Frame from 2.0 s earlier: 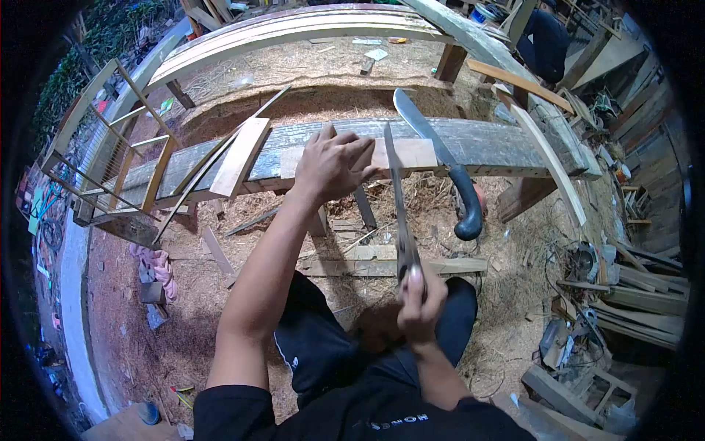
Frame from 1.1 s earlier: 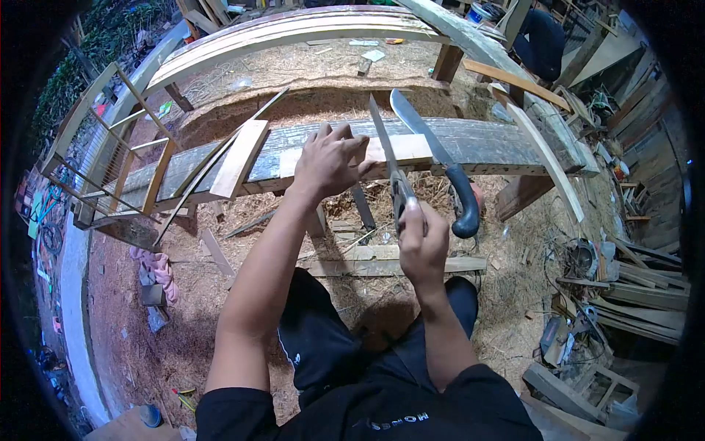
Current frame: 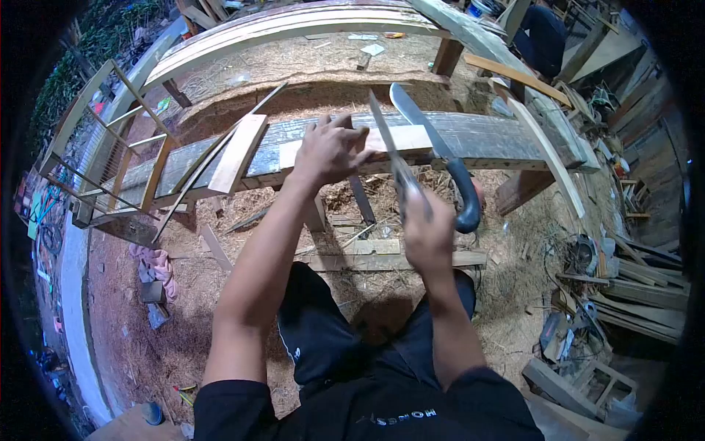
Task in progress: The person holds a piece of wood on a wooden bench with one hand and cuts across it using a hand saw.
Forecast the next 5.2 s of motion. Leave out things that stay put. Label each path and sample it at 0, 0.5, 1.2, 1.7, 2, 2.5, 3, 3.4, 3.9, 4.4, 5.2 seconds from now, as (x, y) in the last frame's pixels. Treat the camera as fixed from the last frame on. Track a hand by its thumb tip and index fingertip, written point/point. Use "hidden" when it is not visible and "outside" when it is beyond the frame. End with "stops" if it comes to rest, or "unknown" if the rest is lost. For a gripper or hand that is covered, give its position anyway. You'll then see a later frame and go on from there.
hand saw: (399, 165) (419, 168) (406, 181) (405, 187) (402, 188) (402, 180) (402, 191) (401, 191) (392, 159) (398, 180) (401, 190)
left hand: (371, 156)/(364, 135) (373, 153)/(361, 130) (372, 154)/(362, 133) (371, 153)/(365, 126) (364, 153)/(377, 146) stops
right hand: (409, 192)/(407, 213) (422, 209)/(423, 217) (429, 223)/(429, 205) (431, 232)/(427, 210) (424, 229)/(417, 205) (427, 216)/(425, 189) (424, 227)/(425, 199) (422, 233)/(422, 205) (409, 189)/(410, 166) (417, 219)/(418, 189) (421, 236)/(422, 206)

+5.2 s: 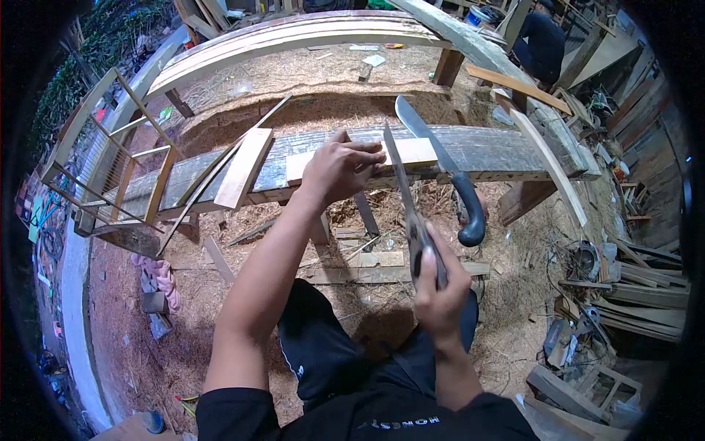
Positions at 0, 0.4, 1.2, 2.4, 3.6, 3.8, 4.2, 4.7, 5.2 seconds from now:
hand saw: (410, 207) (406, 190) (408, 187) (415, 216) (417, 221) (411, 179) (409, 182) (412, 220) (409, 237)
left hand: (369, 166)/(384, 157) (380, 177)/(390, 166) (381, 169)/(392, 159) (380, 170)/(393, 161) (378, 169)/(394, 159) (381, 169)/(392, 158) (381, 169)/(389, 159) (380, 163)/(386, 147) (382, 167)/(376, 145)
right hand: (430, 252)/(431, 222) (417, 222)/(420, 197) (426, 226)/(428, 198) (425, 256)/(415, 242) (427, 262)/(415, 249) (424, 224)/(413, 212) (420, 227)/(413, 211) (432, 269)/(425, 242) (436, 284)/(428, 259)

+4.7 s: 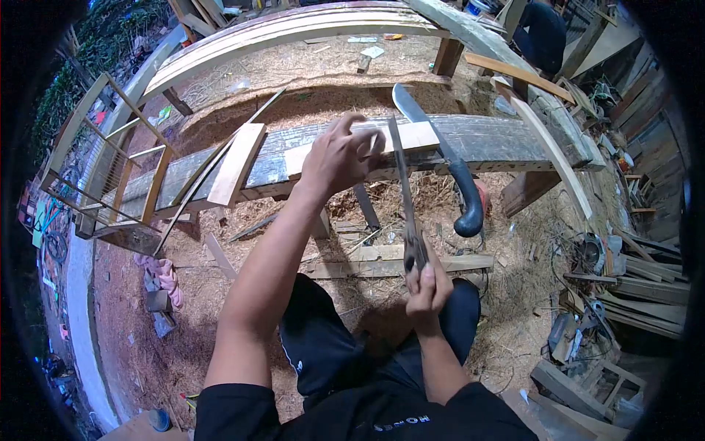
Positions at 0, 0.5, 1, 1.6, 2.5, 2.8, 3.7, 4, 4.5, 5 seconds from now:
hand saw: (409, 213) (405, 231) (423, 212) (405, 182) (405, 182) (404, 183) (411, 233) (470, 210) (409, 186) (407, 185)
left hand: (374, 155)/(380, 138) (376, 159)/(370, 136) (381, 156)/(372, 132) (378, 158)/(371, 132) (381, 165)/(377, 136) (385, 167)/(376, 136) (380, 167)/(377, 139) (379, 160)/(374, 133) stops
right hand: (429, 265)/(423, 236) (433, 280)/(426, 254) (442, 259)/(440, 231) (422, 229)/(420, 205) (418, 233)/(418, 206) (413, 234)/(415, 208) (429, 281)/(432, 253) (487, 281)/(492, 239) (426, 235)/(423, 208) (422, 233)/(420, 204)

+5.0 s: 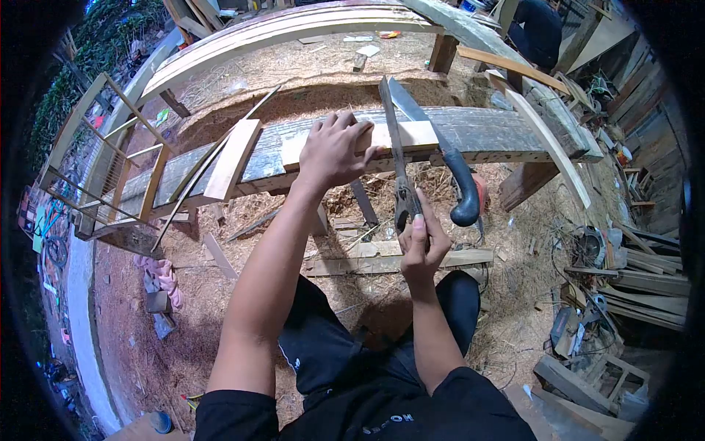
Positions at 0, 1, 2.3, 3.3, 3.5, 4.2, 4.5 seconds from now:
hand saw: (401, 174) (424, 228) (402, 175) (405, 194) (403, 166) (403, 164) (407, 176)
right hand: (418, 222)/(415, 194) (442, 282)/(439, 253) (424, 212)/(422, 189) (417, 225)/(405, 220) (417, 201)/(406, 201) (415, 201)/(402, 200) (418, 211)/(404, 212)

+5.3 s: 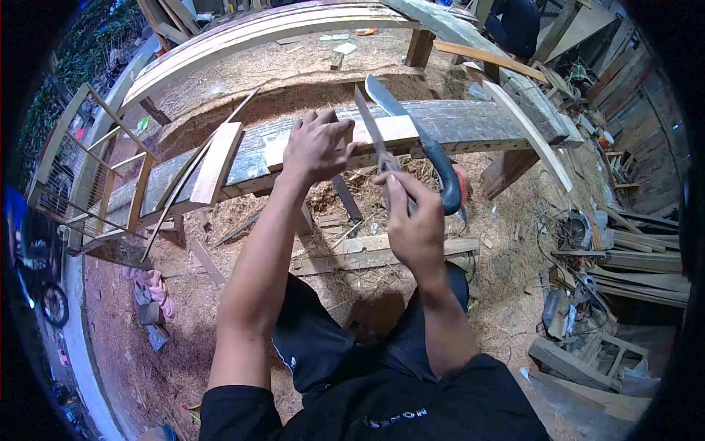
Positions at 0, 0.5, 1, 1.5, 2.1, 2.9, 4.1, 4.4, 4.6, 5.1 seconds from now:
hand saw: (383, 153) (384, 156) (391, 181) (378, 151) (384, 149) (419, 213) (415, 197) (413, 197) (408, 196) (397, 199)
left hand: (354, 145)/(348, 127) (351, 148)/(349, 129) (348, 145)/(346, 122) (350, 153)/(353, 126) (353, 145)/(343, 124) (360, 153)/(348, 127) (349, 138)/(345, 119) (348, 126)/(343, 122) stops
right hand: (392, 187)/(382, 186) (395, 186)/(383, 183) (403, 207)/(387, 208) (387, 182)/(377, 181) (406, 187)/(420, 154) (439, 270)/(442, 241) (440, 245)/(432, 255) (432, 249)/(427, 240) (421, 255)/(422, 241) (395, 255)/(407, 237)

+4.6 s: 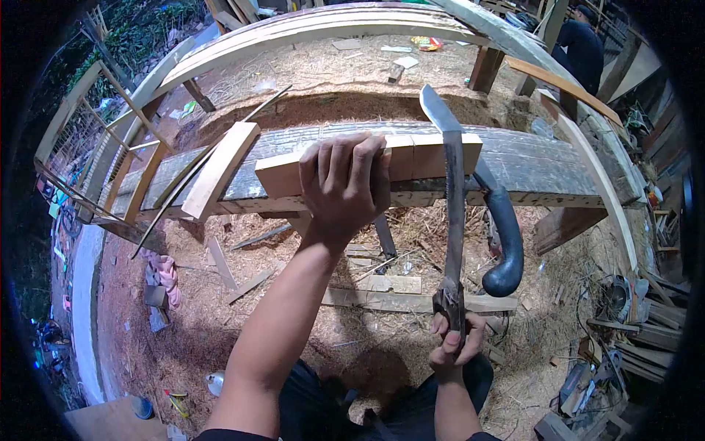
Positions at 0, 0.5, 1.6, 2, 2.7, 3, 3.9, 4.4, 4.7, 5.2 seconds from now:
hand saw: (453, 256) (438, 257) (446, 286) (447, 281) (434, 304) (432, 302) (416, 235) (409, 214) (406, 214) (412, 226)
short pale wood plank: (370, 161) (370, 157) (361, 167) (362, 161) (364, 170) (361, 168) (356, 164) stops
left hand: (382, 148)/(378, 142) (382, 144)/(378, 132) (377, 168)/(362, 158) (377, 156)/(368, 152) (379, 186)/(367, 146) (377, 181)/(369, 144) (379, 178)/(368, 145) (376, 173)/(366, 144) (378, 172)/(365, 150) (378, 170)/(365, 142)
right hand: (450, 340)/(456, 315) (417, 330)/(438, 308) (454, 361)/(462, 329) (454, 358)/(462, 328) (446, 390)/(451, 332) (444, 383)/(451, 324) (466, 301)/(446, 257) (446, 278)/(421, 285) (436, 266)/(417, 285) (436, 290)/(420, 309)

